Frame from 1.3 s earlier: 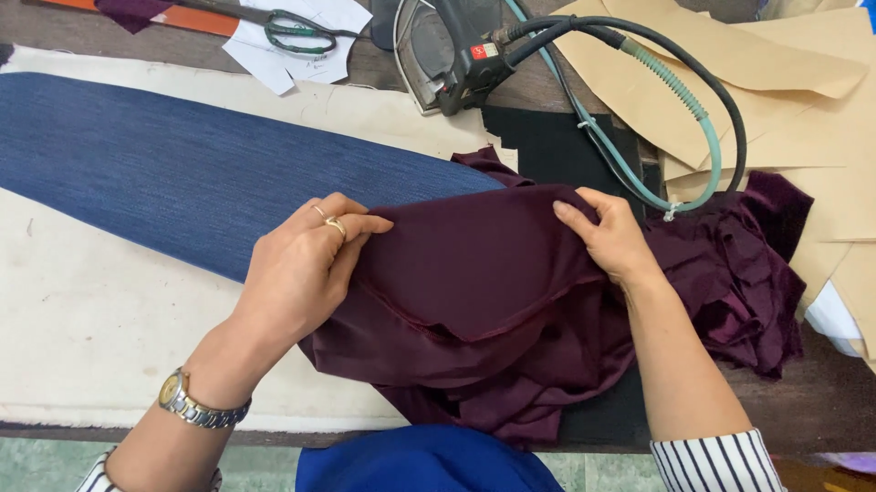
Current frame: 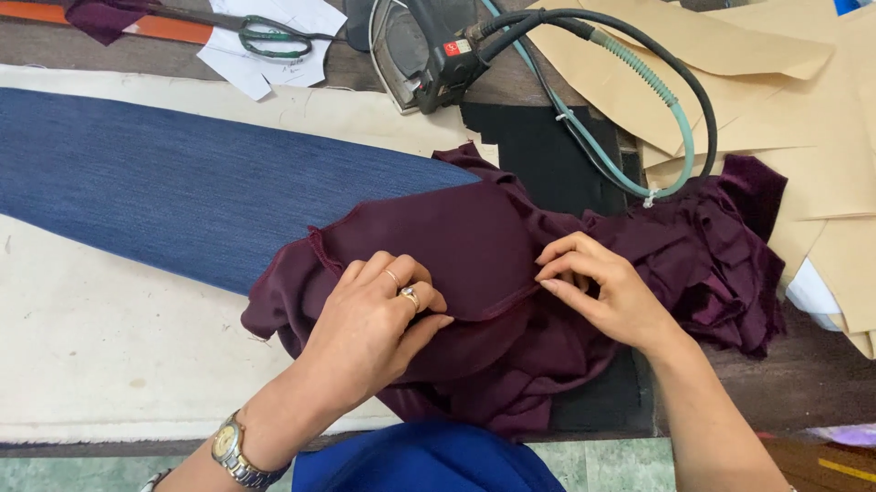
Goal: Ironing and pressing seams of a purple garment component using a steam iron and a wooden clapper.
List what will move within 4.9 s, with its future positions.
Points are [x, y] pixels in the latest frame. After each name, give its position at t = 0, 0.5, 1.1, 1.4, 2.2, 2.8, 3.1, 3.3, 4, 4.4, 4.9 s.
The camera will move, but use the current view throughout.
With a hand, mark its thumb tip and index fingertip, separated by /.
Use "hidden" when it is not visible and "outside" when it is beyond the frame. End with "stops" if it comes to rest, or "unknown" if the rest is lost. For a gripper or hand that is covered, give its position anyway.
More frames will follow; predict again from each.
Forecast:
purple garment: [506, 290] [505, 290] [503, 295] [500, 296] [499, 299] [497, 300] [498, 300] [499, 299] [503, 295] [500, 286] [479, 263]
left hand: [449, 315]/[440, 311] [432, 306]/[425, 307] [421, 322]/[446, 323] [420, 349]/[450, 320] [422, 371]/[457, 332] [424, 366]/[457, 325] [431, 371]/[462, 328] [434, 365]/[468, 328] [448, 347]/[482, 312] [448, 342]/[482, 314] [446, 300]/[476, 291]
right hand: [546, 283]/[537, 285] [544, 291]/[534, 281] [532, 308]/[529, 288] [525, 304]/[521, 297] [512, 312]/[509, 300] [524, 290]/[524, 287] [529, 286]/[531, 285] [529, 285]/[532, 281] [511, 288]/[539, 274] [537, 209]/[542, 217] [420, 19]/[444, 11]

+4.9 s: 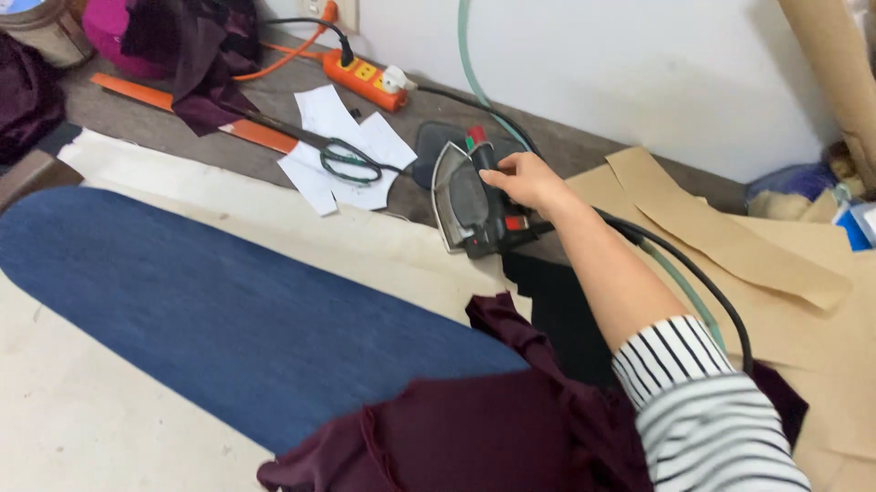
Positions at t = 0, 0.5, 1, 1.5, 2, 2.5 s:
purple garment: [513, 437] [514, 445] [496, 480] outside outside [478, 491]
steam iron: [479, 195] [519, 211] [674, 491] outside outside outside
left hand: [473, 469]/[507, 469] outside/[513, 490] outside outside outside outside
right hand: [485, 172]/[504, 166] [518, 164]/[529, 192] [722, 475]/outside outside outside outside

